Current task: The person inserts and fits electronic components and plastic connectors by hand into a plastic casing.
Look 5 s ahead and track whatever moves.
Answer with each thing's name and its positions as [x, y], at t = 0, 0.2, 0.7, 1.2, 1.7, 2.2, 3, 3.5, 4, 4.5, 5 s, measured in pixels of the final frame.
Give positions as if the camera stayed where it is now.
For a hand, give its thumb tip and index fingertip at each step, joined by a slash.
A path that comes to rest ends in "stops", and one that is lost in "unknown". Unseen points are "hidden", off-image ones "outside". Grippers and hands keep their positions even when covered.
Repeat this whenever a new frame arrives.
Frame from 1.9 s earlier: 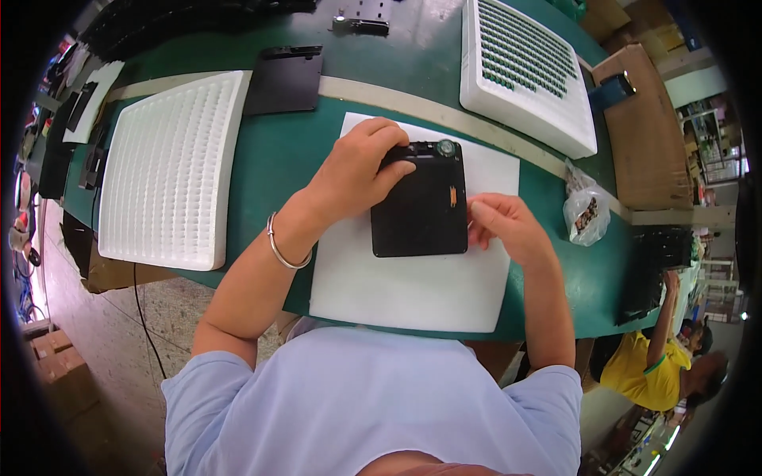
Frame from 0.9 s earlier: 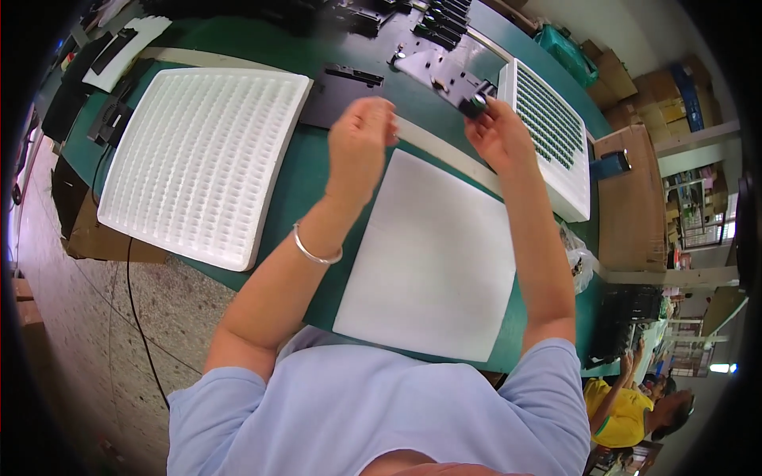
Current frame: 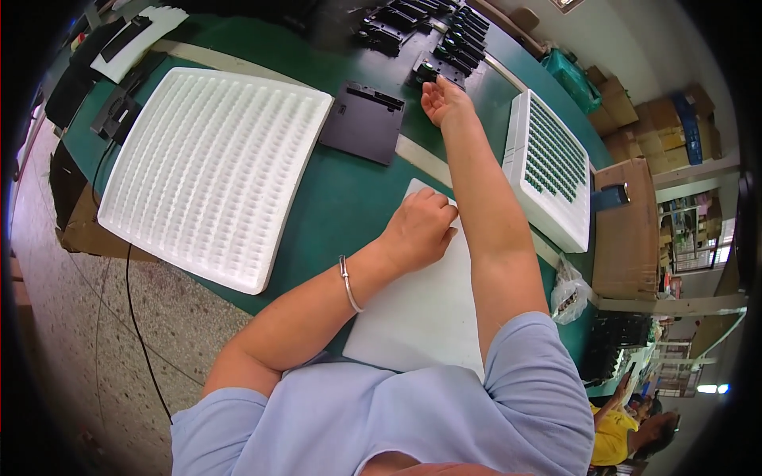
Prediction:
black plastic casing: [363, 123] [363, 123] [360, 120] [515, 187] [466, 281] [460, 280] [456, 282] [471, 282] [471, 293] [481, 300] [449, 310]
left hand: [445, 230]/[451, 218] [445, 231]/[448, 220] [447, 230]/[446, 220] [429, 189]/[434, 181] [439, 258]/[457, 242] [442, 268]/[453, 244] [440, 231]/[455, 223] [434, 222]/[455, 219] [435, 216]/[451, 213] [449, 214]/[456, 205] [438, 268]/[452, 240]
right hand: [438, 76]/[432, 80] [435, 81]/[429, 86] [371, 116]/[393, 82] [525, 208]/[530, 204] [459, 333]/[459, 331] [575, 226]/[573, 219] [480, 309]/[466, 284] [483, 326]/[483, 305] [471, 330]/[444, 277] [445, 299]/[479, 249] [476, 258]/[484, 268]

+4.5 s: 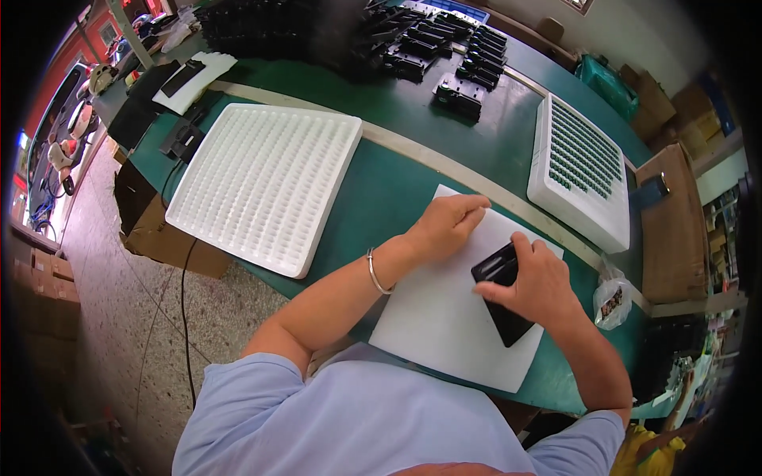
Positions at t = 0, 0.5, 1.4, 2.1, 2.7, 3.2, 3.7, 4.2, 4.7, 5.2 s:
black plastic casing: [510, 296] [479, 309] [467, 282] stops
round green and silver component: hidden hidden hidden hidden hidden [551, 239] [526, 262] stops
left hand: [477, 216]/[485, 208] [470, 269]/[483, 241] [466, 256]/[477, 241] stops
right hand: [476, 298]/[509, 249] [509, 259]/[519, 271] [556, 248]/[561, 238] [581, 190]/[582, 191] [562, 188]/[565, 196] [554, 235]/[553, 241] [536, 255]/[541, 258] [528, 271]/[527, 258] [528, 272]/[527, 258] [521, 271]/[526, 259]

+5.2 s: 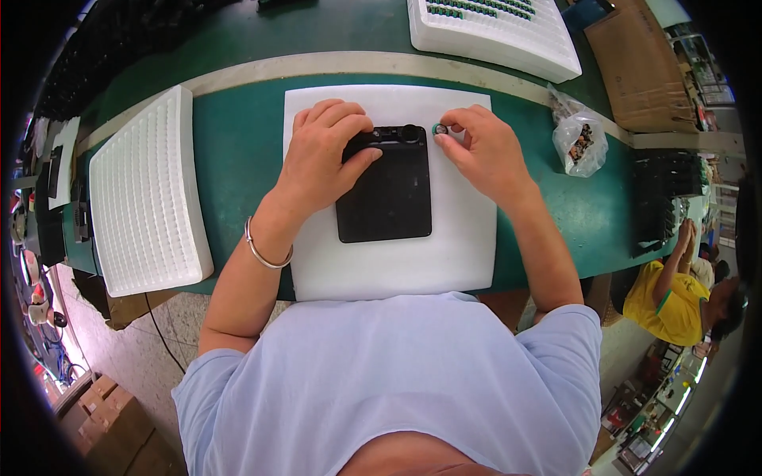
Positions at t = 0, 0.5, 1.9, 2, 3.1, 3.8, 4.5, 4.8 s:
round green and silver component: [439, 130] [410, 133] stops
small copper-colored slide switch: hidden hidden hidden hidden hidden [591, 140] [479, 160] [482, 155]
right hand: [444, 139]/[445, 122] [420, 139]/[415, 126] [496, 47]/[498, 47] [552, 87]/[555, 89] [561, 143]/[567, 136] [586, 145]/[587, 142] [496, 162]/[497, 150] [484, 164]/[484, 151]

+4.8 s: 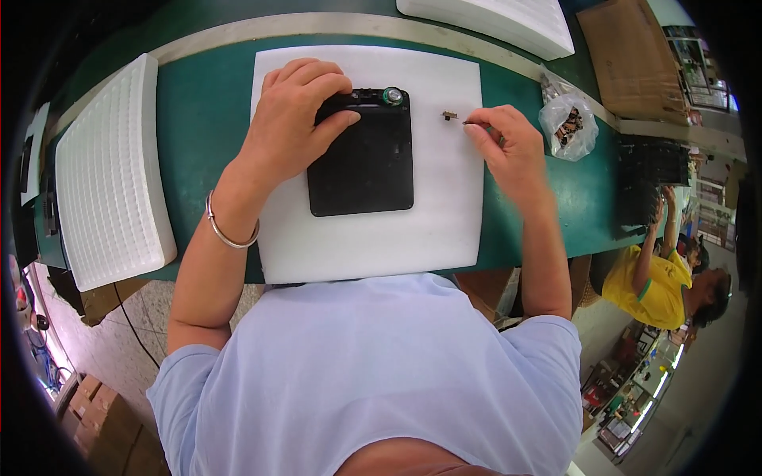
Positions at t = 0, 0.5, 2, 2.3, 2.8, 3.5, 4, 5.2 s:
black plastic casing: [360, 154] [361, 154] [358, 156] [355, 153] [353, 161] [316, 149] outside outside
round green and silver component: [392, 96] [392, 96] [392, 96] [392, 96] [395, 101] [406, 113] hidden hidden
small copper-colored slide switch: [468, 125] [472, 146] [405, 149] [401, 145] [397, 154] [373, 172] hidden hidden
right hand: [470, 135]/[470, 121] [481, 159]/[482, 143] [408, 157]/[407, 141] [407, 151]/[406, 138] [411, 115]/[410, 99] [380, 87]/[368, 91] outside [466, 28]/[466, 38]

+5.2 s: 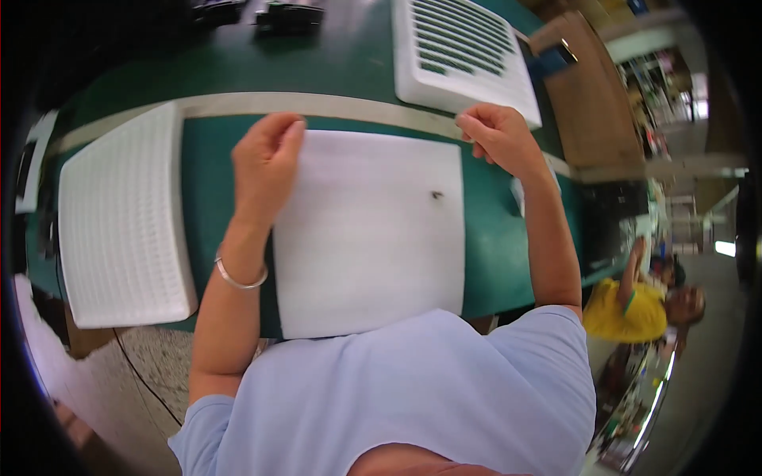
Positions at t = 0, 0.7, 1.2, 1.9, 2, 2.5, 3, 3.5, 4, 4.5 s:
small stack of black casings: hidden hidden outside outside outside outside hidden [251, 102] [240, 119] [239, 119]
left hand: [301, 127]/[302, 122] [323, 146]/[322, 142] [345, 142]/[343, 144] [351, 142]/[351, 142] [356, 142]/[358, 144] [352, 141]/[353, 146] [358, 139]/[355, 145] [360, 150]/[354, 149] [360, 160]/[356, 155] [363, 156]/[360, 158]
right hand: [459, 119]/[457, 127] [393, 89]/[393, 72] outside unknown

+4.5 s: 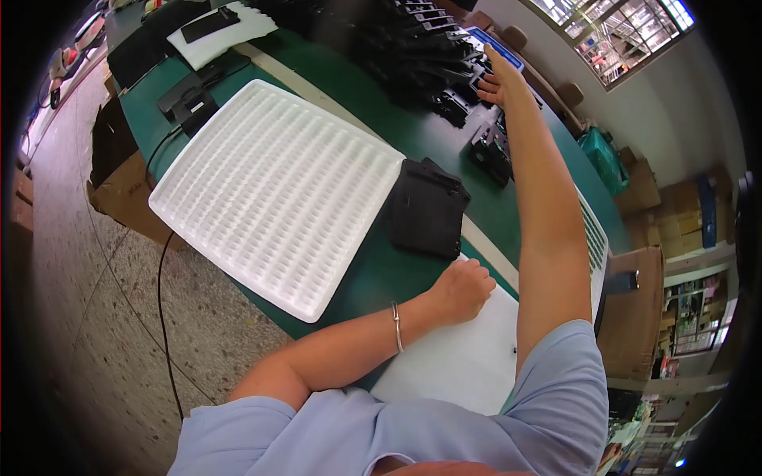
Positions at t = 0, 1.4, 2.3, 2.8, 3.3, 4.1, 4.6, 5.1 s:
thick stack of black casings: hidden [455, 59] [447, 50] [452, 52] [515, 99] [423, 201] [437, 206] [437, 206]
black plastic casing: hidden hidden hidden hidden [511, 72] [427, 177] [434, 187] [497, 340]
left hand: [481, 294]/[479, 294] [483, 293]/[482, 295] [481, 293]/[481, 297] [483, 293]/[480, 295] [486, 296]/[482, 293] [471, 292]/[476, 283] [475, 287]/[492, 269] [475, 294]/[485, 291]
right hand: [480, 46]/[485, 64] [471, 49]/[475, 54] [457, 34]/[459, 39] [466, 31]/[468, 36] [531, 73]/[526, 82] [465, 196]/[484, 183] [430, 232]/[440, 203] [481, 378]/[502, 360]

